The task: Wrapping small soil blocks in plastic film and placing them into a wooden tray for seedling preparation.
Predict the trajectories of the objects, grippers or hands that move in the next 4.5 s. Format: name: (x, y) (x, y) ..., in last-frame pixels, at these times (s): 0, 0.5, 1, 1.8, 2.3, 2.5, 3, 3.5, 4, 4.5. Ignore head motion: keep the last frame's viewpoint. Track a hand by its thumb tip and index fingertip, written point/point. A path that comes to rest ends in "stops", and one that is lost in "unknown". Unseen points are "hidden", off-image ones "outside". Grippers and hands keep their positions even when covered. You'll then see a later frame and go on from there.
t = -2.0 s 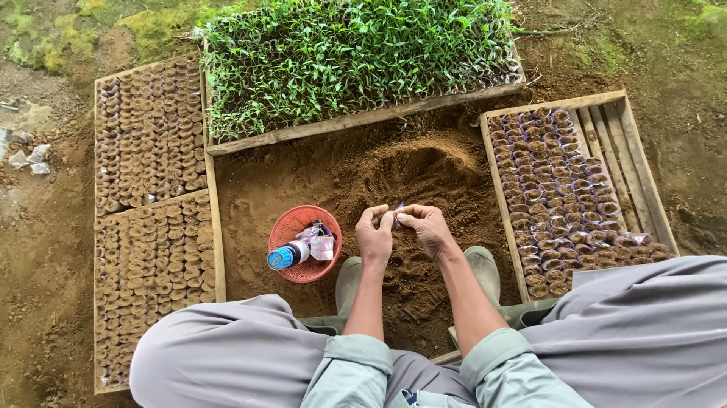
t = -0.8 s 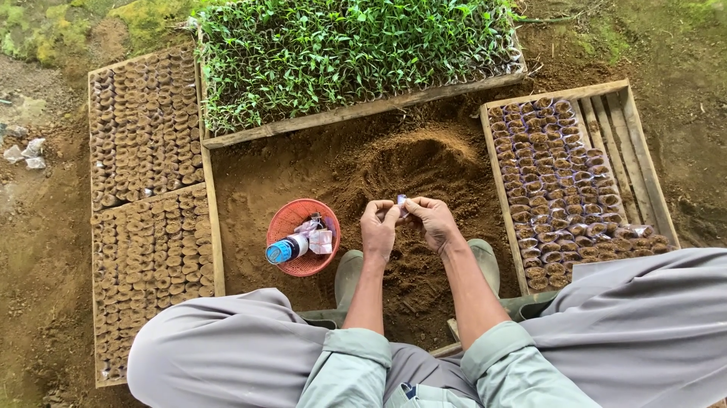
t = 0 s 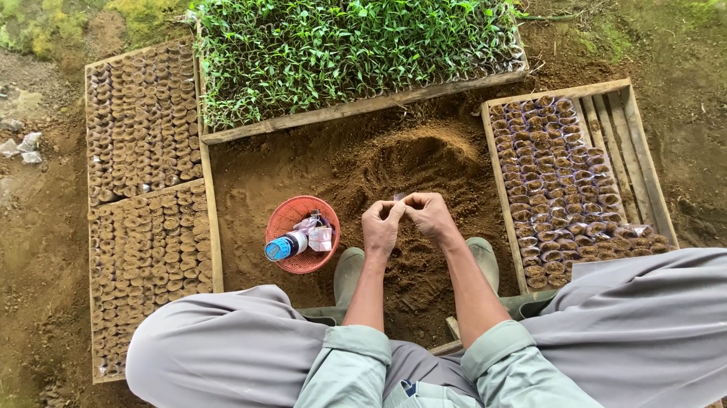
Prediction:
small clear plastic seedling sleeve: (399, 199) (396, 202) (396, 200) (389, 200) (385, 197) (384, 200) (385, 203) (378, 207) (380, 211) (382, 211)
left hand: (402, 203)/(400, 206) (392, 202)/(396, 207) (390, 207)/(389, 207) (386, 206)/(384, 207) (386, 203)/(386, 205) (386, 206)/(385, 205) (382, 207)/(385, 208) (373, 210)/(376, 209) (375, 214)/(377, 212) (386, 214)/(387, 213)
right hand: (396, 206)/(397, 209) (400, 203)/(399, 203) (401, 201)/(400, 203) (394, 199)/(394, 202) (390, 204)/(388, 201) (388, 200)/(386, 198) (390, 201)/(388, 199) (387, 228)/(393, 205) (397, 215)/(398, 210) (399, 215)/(384, 205)

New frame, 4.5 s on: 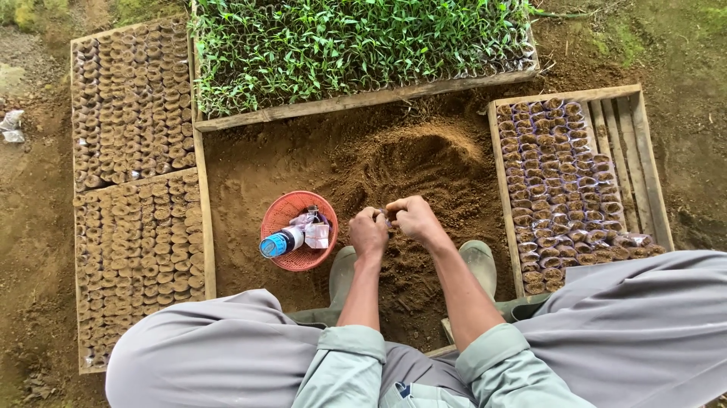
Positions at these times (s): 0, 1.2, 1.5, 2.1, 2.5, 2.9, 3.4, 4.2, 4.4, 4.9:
left hand: (384, 218)/(385, 216) (380, 210)/(383, 210) (363, 207)/(369, 208) (362, 213)/(365, 212) (372, 211)/(377, 211) (386, 216)/(389, 215) stops
right hand: (398, 221)/(383, 210) (391, 209)/(392, 199) (408, 237)/(416, 240) (379, 237)/(382, 231) (398, 212)/(398, 210) (391, 216)/(392, 213) (397, 205)/(397, 205) (398, 212)/(388, 206) (401, 216)/(385, 208) (394, 215)/(396, 210)

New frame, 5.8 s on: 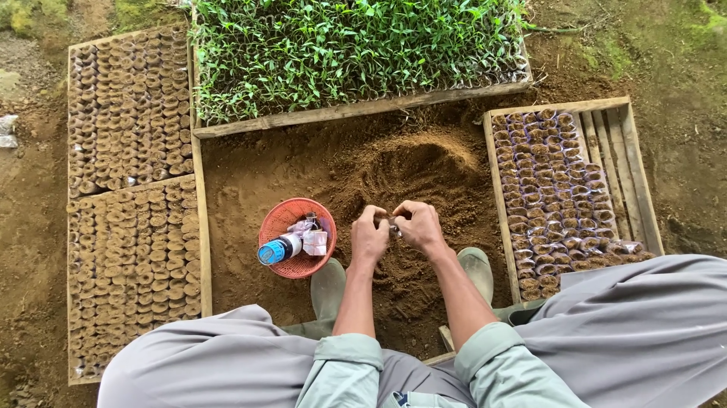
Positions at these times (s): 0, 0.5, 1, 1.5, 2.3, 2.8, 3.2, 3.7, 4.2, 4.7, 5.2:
small clear plastic seedling sleeve: (393, 227) (395, 213) (387, 209) (383, 221) (376, 215) (370, 215) (368, 222) (370, 219) stops
left hand: (386, 224)/(390, 215) (400, 223)/(395, 206) (374, 210)/(382, 208) (372, 208)/(382, 209) (364, 211)/(372, 208) (359, 212)/(367, 210) (361, 216)/(368, 214) (364, 216)/(371, 213) stops
right hand: (398, 222)/(392, 219) (404, 210)/(405, 209) (401, 206)/(404, 210) (386, 224)/(387, 218) (381, 213)/(384, 205) (396, 238)/(416, 230) (381, 236)/(390, 212) (385, 258)/(387, 259) (401, 204)/(395, 202) (388, 206)/(382, 205) (388, 207)/(384, 205)

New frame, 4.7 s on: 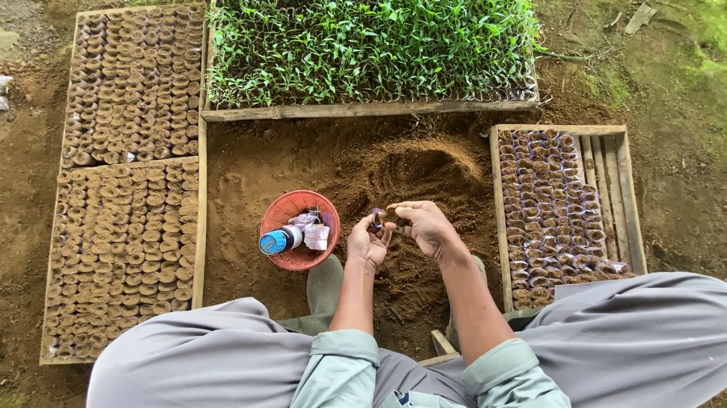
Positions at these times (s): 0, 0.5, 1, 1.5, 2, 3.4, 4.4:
small clear plastic seedling sleeve: (377, 220) (379, 220) (381, 222) (387, 224) (393, 226) (390, 229) (386, 221)
right hand: (398, 210)/(390, 208) (398, 210)/(393, 208) (396, 209)/(391, 208) (393, 219)/(393, 212) (400, 224)/(398, 224) (395, 222)/(397, 228) (394, 231)/(394, 228)

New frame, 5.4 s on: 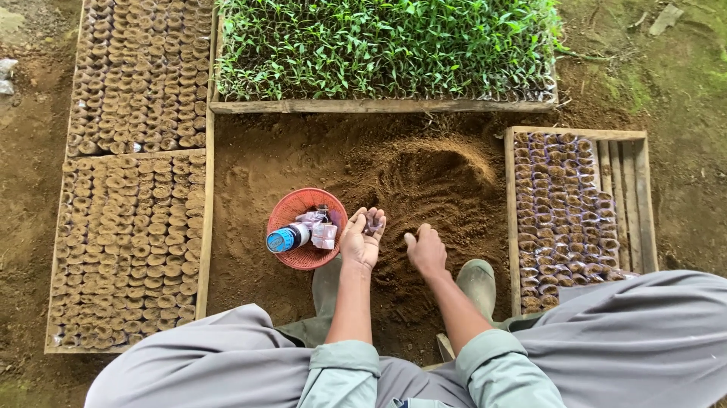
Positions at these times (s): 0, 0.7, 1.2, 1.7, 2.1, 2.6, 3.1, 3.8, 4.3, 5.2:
small clear plastic seedling sleeve: (371, 223) (373, 220) (390, 220) (391, 221) (391, 222) (402, 224) (419, 228) (413, 228) (410, 234) (419, 229)
left hand: (358, 215)/(362, 209) (359, 211)/(364, 206) (377, 209)/(383, 207) (380, 210)/(385, 207) (379, 210)/(384, 206) (391, 210)/(397, 207) (406, 214)/(412, 212) (403, 217)/(408, 213) (401, 220)/(408, 216) (407, 220)/(408, 214)
right hand: (407, 236)/(418, 237) (382, 268)/(382, 265) (422, 210)/(415, 211) (405, 212)/(402, 209) (402, 214)/(400, 217) (412, 216)/(406, 217) (428, 218)/(426, 211) (412, 244)/(413, 235) (409, 244)/(412, 235) (418, 242)/(420, 234)

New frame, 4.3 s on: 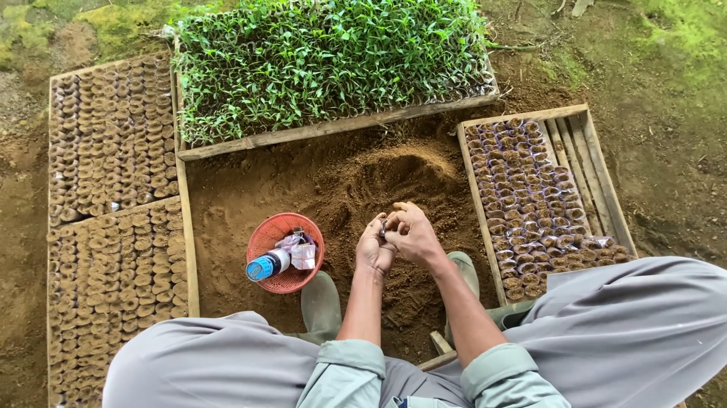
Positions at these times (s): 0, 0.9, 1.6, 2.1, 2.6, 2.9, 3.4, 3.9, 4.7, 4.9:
small clear plastic seedling sleeve: (385, 230) (392, 224) (392, 226) (388, 233) (382, 233) (368, 233) (356, 230) (360, 226) (374, 227) (375, 227)
left hand: (375, 219)/(381, 214) (381, 218)/(381, 212) (381, 219)/(383, 216) (383, 221)/(386, 216) (374, 218)/(377, 216) (357, 222)/(363, 220) (342, 224)/(349, 220) (344, 218)/(352, 213) (362, 215)/(369, 211) (363, 216)/(370, 212)
right hand: (386, 239)/(386, 229) (393, 235)/(394, 227) (392, 237)/(400, 233) (394, 239)/(396, 234) (395, 219)/(398, 218) (394, 219)/(403, 213) (351, 217)/(356, 187) (387, 223)/(385, 220) (387, 220)/(377, 215) (390, 222)/(376, 215)

